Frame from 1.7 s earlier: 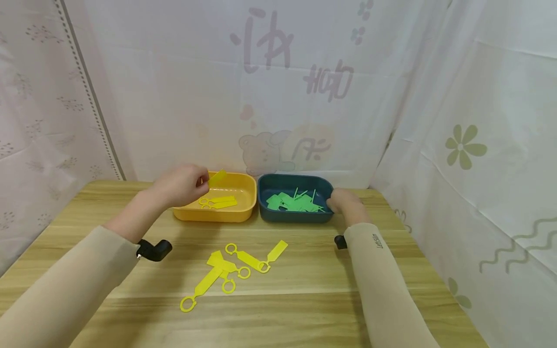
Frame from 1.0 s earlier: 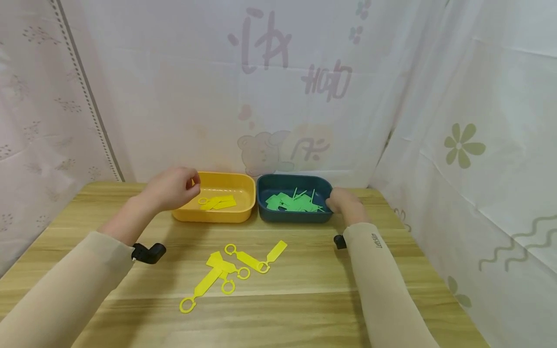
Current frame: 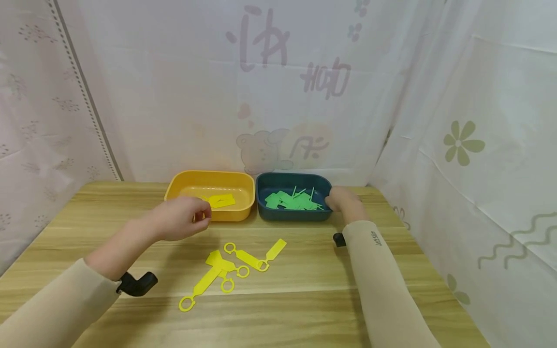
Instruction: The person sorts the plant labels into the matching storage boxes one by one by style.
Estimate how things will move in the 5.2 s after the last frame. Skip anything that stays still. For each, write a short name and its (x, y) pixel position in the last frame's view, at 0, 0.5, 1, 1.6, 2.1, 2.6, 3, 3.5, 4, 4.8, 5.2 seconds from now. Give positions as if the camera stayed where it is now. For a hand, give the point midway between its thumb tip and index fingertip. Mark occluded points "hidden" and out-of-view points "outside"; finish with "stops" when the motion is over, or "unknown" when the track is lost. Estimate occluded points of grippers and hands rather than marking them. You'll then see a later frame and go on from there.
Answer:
yellow ring plant label: (203, 284) (203, 284) (201, 288) (200, 285) (190, 275) (207, 208) (203, 171) (221, 203) stops
left hand: (219, 224) (217, 260) (220, 277) (218, 276) (215, 264) (218, 210) (215, 177) (215, 169) (218, 180) (233, 225) (229, 246)

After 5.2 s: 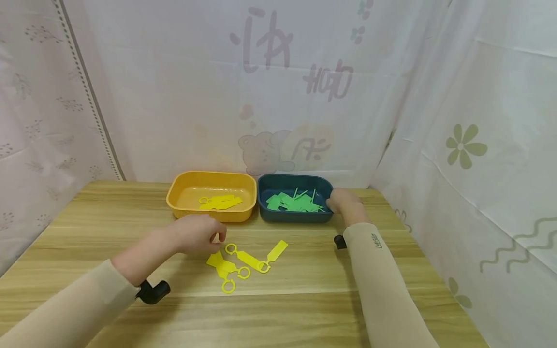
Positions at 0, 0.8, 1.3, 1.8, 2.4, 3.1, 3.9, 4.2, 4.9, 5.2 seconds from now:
yellow ring plant label: (226, 266) (228, 265) (229, 265) (233, 255) (221, 199) (212, 177) (217, 202) hidden hidden hidden
left hand: (230, 247) (230, 264) (230, 263) (233, 252) (223, 209) (213, 180) (223, 196) (234, 211) (237, 262) (236, 267)

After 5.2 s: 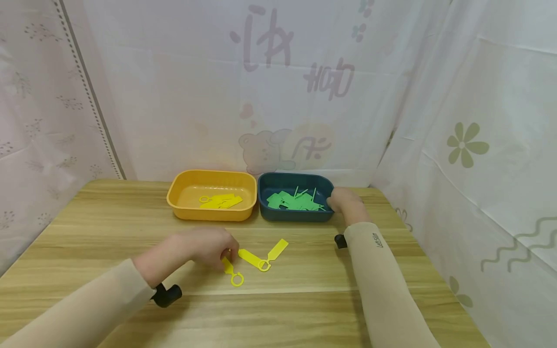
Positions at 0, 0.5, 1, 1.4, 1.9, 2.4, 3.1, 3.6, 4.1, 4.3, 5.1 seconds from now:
yellow ring plant label: (227, 266) (232, 265) (232, 266) (233, 247) (220, 201) (219, 183) (203, 174) (202, 201) stops
left hand: (237, 266) (240, 266) (239, 265) (238, 250) (233, 209) (224, 187) (218, 178) (217, 183) (233, 195) (245, 203) (273, 261)

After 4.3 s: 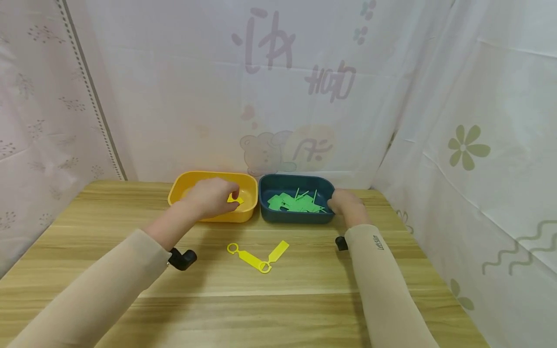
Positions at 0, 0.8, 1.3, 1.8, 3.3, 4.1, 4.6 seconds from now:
yellow ring plant label: (277, 253) (277, 253) (277, 253) (277, 254) (280, 251) (256, 191) (208, 189)
left hand: (246, 204) (274, 263) (274, 269) (274, 267) (272, 251) (245, 196) (208, 175)

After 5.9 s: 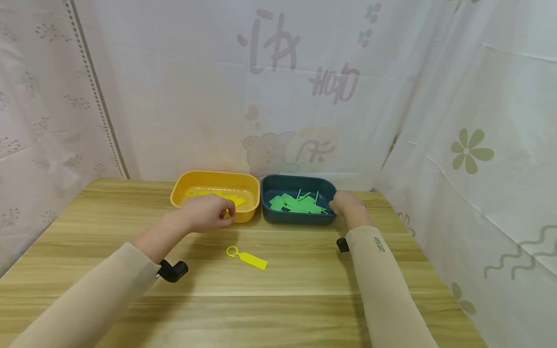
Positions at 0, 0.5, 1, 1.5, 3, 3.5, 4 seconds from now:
yellow ring plant label: (249, 259) (249, 259) (249, 259) (250, 259) (254, 234) (245, 196) hidden
left hand: (241, 221) (248, 246) (243, 253) (244, 254) (244, 231) (234, 200) unknown

